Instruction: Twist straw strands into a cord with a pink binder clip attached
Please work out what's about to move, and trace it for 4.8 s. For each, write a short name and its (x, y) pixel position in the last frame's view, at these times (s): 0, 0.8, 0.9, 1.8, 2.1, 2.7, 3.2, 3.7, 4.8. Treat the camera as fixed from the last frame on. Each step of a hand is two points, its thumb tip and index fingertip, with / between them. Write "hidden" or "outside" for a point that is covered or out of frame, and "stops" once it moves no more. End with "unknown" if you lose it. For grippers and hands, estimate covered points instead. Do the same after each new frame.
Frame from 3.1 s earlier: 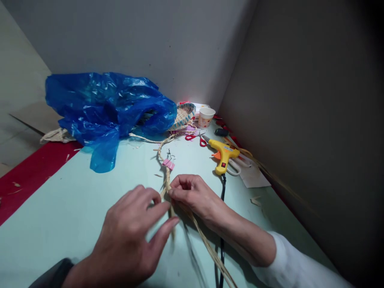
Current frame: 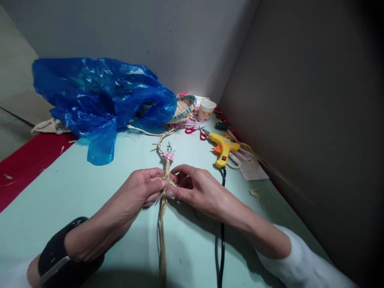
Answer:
left hand: (172, 182)/(170, 183) (172, 183)/(168, 175) (171, 182)/(168, 178) (166, 210)/(177, 191) unknown
right hand: (164, 192)/(170, 183) (171, 183)/(171, 196) (171, 183)/(173, 195) (175, 180)/(173, 197) (172, 183)/(169, 195) (178, 182)/(172, 196) (175, 180)/(175, 179) (177, 180)/(180, 180) (182, 176)/(181, 186)

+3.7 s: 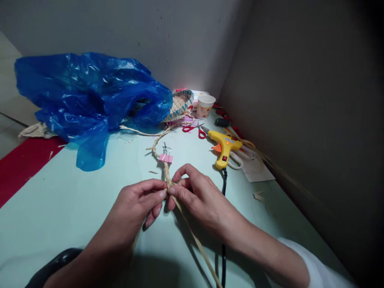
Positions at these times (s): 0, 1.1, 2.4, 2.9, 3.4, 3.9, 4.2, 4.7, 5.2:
left hand: (169, 191)/(169, 194) (169, 187)/(169, 192) (170, 189)/(163, 183) (172, 186)/(165, 195) (170, 186)/(161, 194) (165, 186)/(159, 195) (168, 188)/(161, 196) (170, 191)/(161, 195) (167, 195)/(162, 192)
right hand: (171, 186)/(174, 186) (177, 182)/(176, 194) (174, 188)/(173, 194) (169, 189)/(173, 194) (167, 185)/(172, 184) (167, 197)/(173, 206) (177, 211)/(172, 219) (157, 215)/(159, 220) (166, 189)/(162, 205)

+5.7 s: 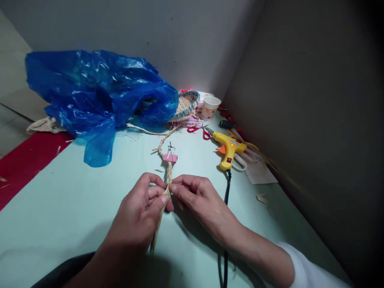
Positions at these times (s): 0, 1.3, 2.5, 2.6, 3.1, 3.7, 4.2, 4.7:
left hand: (170, 193)/(163, 188) (177, 184)/(171, 186) (179, 192)/(172, 191) (177, 192)/(170, 193) (173, 187)/(171, 196) (174, 182)/(169, 187) (171, 188)/(169, 196) (172, 189)/(172, 209)
right hand: (170, 186)/(169, 204) (171, 183)/(160, 187) (175, 186)/(174, 193) (174, 187)/(175, 194) (179, 189)/(176, 192) (175, 187)/(174, 194) (169, 183)/(175, 191) (170, 182)/(172, 187)

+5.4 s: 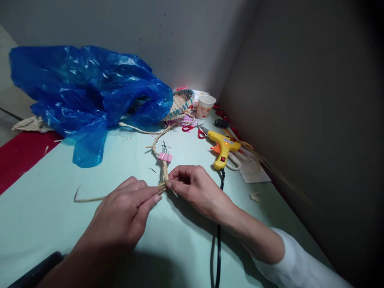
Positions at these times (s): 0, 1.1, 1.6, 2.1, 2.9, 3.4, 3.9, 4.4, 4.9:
right hand: (168, 183)/(168, 188) (166, 185)/(170, 189) (159, 187)/(169, 190) (164, 183)/(170, 189) (165, 180)/(171, 181) (166, 184)/(169, 182) (165, 186)/(168, 186) (166, 188)/(168, 188) (165, 185)/(170, 184)

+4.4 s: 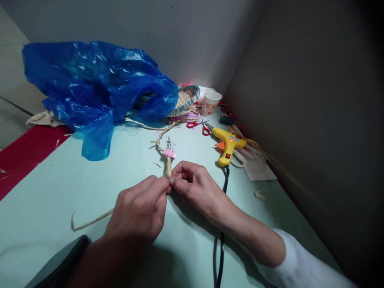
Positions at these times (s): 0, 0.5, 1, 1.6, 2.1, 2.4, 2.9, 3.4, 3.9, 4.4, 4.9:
left hand: (162, 189)/(167, 198) (165, 175)/(168, 179) (166, 183)/(164, 194) (166, 188)/(167, 188) (170, 183)/(166, 191) (173, 182)/(164, 190) (173, 183)/(165, 188) (171, 183)/(163, 188) (171, 185)/(166, 180) (162, 183)/(161, 181) (166, 183)/(162, 190)
right hand: (171, 182)/(173, 182) (170, 179)/(175, 178) (175, 178)/(175, 183) (171, 182)/(173, 182) (172, 186)/(171, 181) (176, 189)/(174, 183) (177, 194)/(176, 199) (162, 207)/(160, 219) (166, 182)/(172, 199) (170, 185)/(174, 202) (173, 186)/(174, 199)

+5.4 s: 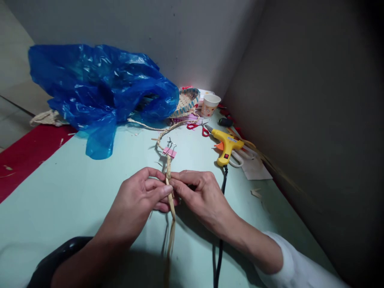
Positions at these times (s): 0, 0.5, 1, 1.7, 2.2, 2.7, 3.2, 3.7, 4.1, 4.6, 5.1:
left hand: (176, 184)/(166, 179) (167, 183)/(163, 179) (175, 188)/(171, 173) (176, 180)/(172, 187) (175, 187)/(166, 197) (175, 185)/(167, 193) (172, 188)/(169, 184) (168, 187)/(166, 174) (169, 187)/(163, 186) (173, 186)/(169, 195) (171, 185)/(165, 191)
right hand: (173, 183)/(169, 199) (169, 181)/(162, 195) (169, 187)/(161, 197) (178, 186)/(178, 172) (188, 202)/(182, 205) (160, 221)/(158, 219) (171, 187)/(169, 196) (171, 184)/(169, 188) (170, 182)/(169, 188) (171, 184)/(172, 191) (168, 183)/(170, 187)

